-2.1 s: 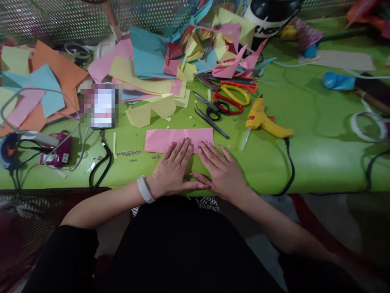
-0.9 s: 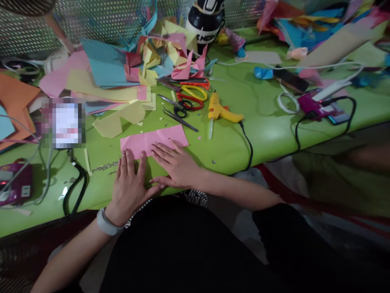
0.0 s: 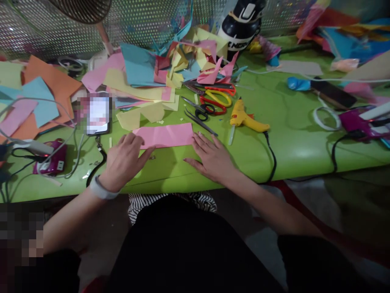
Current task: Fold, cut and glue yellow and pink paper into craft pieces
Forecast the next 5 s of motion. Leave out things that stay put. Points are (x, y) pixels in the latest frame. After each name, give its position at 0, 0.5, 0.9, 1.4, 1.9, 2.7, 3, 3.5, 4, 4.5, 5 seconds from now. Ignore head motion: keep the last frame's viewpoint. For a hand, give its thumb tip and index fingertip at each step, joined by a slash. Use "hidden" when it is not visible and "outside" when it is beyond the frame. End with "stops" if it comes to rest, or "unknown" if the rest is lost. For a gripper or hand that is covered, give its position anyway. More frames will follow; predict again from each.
folded pink paper sheet: (165, 135) (165, 136) (166, 136) (169, 137) (169, 138) (162, 139) (162, 139) (158, 139) stops
left hand: (155, 148)/(144, 144) (168, 145)/(156, 151) (168, 148)/(159, 150) (171, 148)/(159, 150) (167, 150)/(155, 154) (137, 154)/(121, 163) (140, 157)/(126, 162) (133, 144)/(124, 155) (173, 162)/(177, 137) stops
right hand: (185, 159)/(189, 139) (170, 146)/(181, 148) (171, 150)/(181, 147) (189, 145)/(202, 142) (172, 153)/(184, 150) (173, 154)/(185, 152) (173, 153)/(185, 152) (176, 146)/(187, 145) (227, 91)/(226, 94) (206, 127)/(203, 121) (248, 96)/(242, 98)

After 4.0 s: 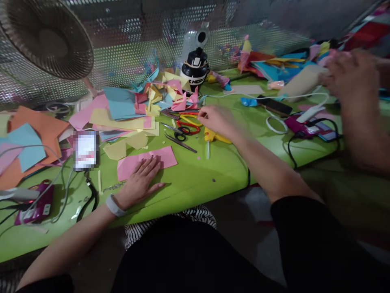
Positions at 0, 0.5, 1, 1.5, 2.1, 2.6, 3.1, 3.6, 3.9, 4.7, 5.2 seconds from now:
red and black utility knife: (186, 113) (186, 113) (186, 113) (186, 113) (200, 114) (192, 162) (190, 163) (189, 163) (191, 164) (189, 167) (186, 165)
left hand: (164, 185)/(164, 161) (163, 187)/(164, 161) (162, 187)/(164, 161) (163, 188)/(164, 163) (163, 190)/(162, 165) (166, 195)/(167, 166) (167, 196)/(169, 166) unknown
right hand: (198, 117)/(198, 119) (188, 148)/(185, 143) (213, 120)/(210, 121) (195, 112)/(189, 110) (205, 123)/(206, 119) (195, 166)/(202, 160) (197, 165)/(194, 157) (196, 165)/(192, 157) (198, 166)/(192, 159) (195, 170)/(192, 161) (192, 169)/(186, 162)

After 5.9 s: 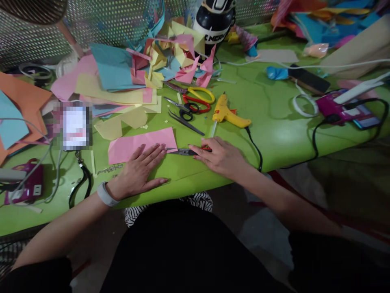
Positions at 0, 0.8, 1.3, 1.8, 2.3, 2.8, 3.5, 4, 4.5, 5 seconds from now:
red and black utility knife: (190, 151) (186, 154) (181, 154) (182, 155) (184, 152) (182, 151) (180, 152) (180, 154) (177, 154) (173, 156)
right hand: (196, 156)/(189, 148) (191, 159)/(186, 149) (187, 159)/(182, 149) (188, 159)/(182, 150) (188, 157)/(184, 148) (187, 157)/(182, 147) (186, 156)/(183, 148) (184, 158)/(181, 150) (185, 158)/(182, 150) (181, 160)/(172, 151)

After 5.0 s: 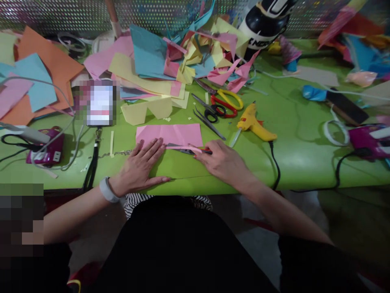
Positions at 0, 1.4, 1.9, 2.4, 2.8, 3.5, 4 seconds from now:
red and black utility knife: (190, 151) (190, 150) (184, 150) (184, 150) (183, 150) (181, 151) (177, 151)
left hand: (169, 182)/(170, 144) (174, 179)/(171, 141) (171, 183)/(166, 143) (171, 183)/(166, 144) (171, 183)/(165, 144) (167, 184)/(162, 143) unknown
right hand: (198, 157)/(190, 147) (196, 155)/(190, 145) (191, 155)/(184, 144) (192, 156)/(185, 146) (192, 154)/(185, 146) (189, 155)/(182, 146) (186, 156)/(179, 146)

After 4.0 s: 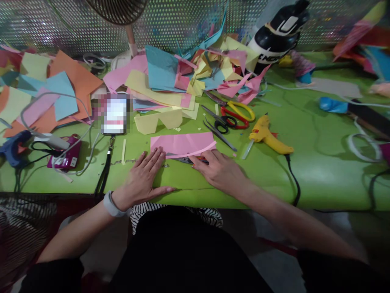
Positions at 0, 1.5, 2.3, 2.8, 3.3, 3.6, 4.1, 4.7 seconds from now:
red and black utility knife: (188, 160) (183, 162) (178, 163) (178, 163) (176, 163) (174, 163) (197, 142) (216, 92)
thin pink paper strip: hidden hidden hidden hidden hidden (185, 176) (171, 184) (172, 180)
right hand: (197, 166)/(190, 156) (192, 166)/(184, 157) (187, 167)/(178, 158) (187, 166)/(178, 158) (185, 166)/(177, 161) (182, 167)/(173, 158) (208, 149)/(202, 138) (226, 96)/(221, 89)

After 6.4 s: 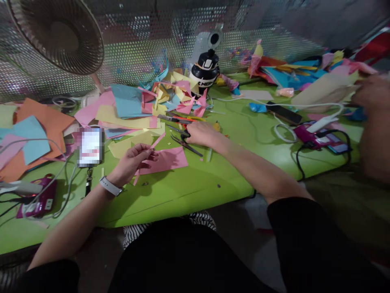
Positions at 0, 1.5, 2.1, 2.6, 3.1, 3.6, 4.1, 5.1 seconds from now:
small black scissors: (183, 133) (178, 148) (177, 148) (180, 147) (172, 171) (176, 152) (175, 155) (176, 156)
thin pink paper strip: (148, 154) (155, 153) (156, 151) (144, 144) (144, 140) (151, 157) (152, 160) (152, 168)
left hand: (154, 151)/(152, 152) (160, 145)/(161, 148) (161, 138)/(164, 145) (149, 133)/(149, 137) (148, 130)/(145, 136) (158, 141)/(159, 146) (160, 142)/(161, 147) (159, 144)/(160, 149)
right hand: (189, 139)/(190, 135) (175, 151)/(178, 157) (175, 156)/(180, 158) (175, 157)/(177, 150) (175, 183)/(169, 168) (171, 155)/(179, 162) (171, 160)/(179, 164) (171, 161)/(180, 164)

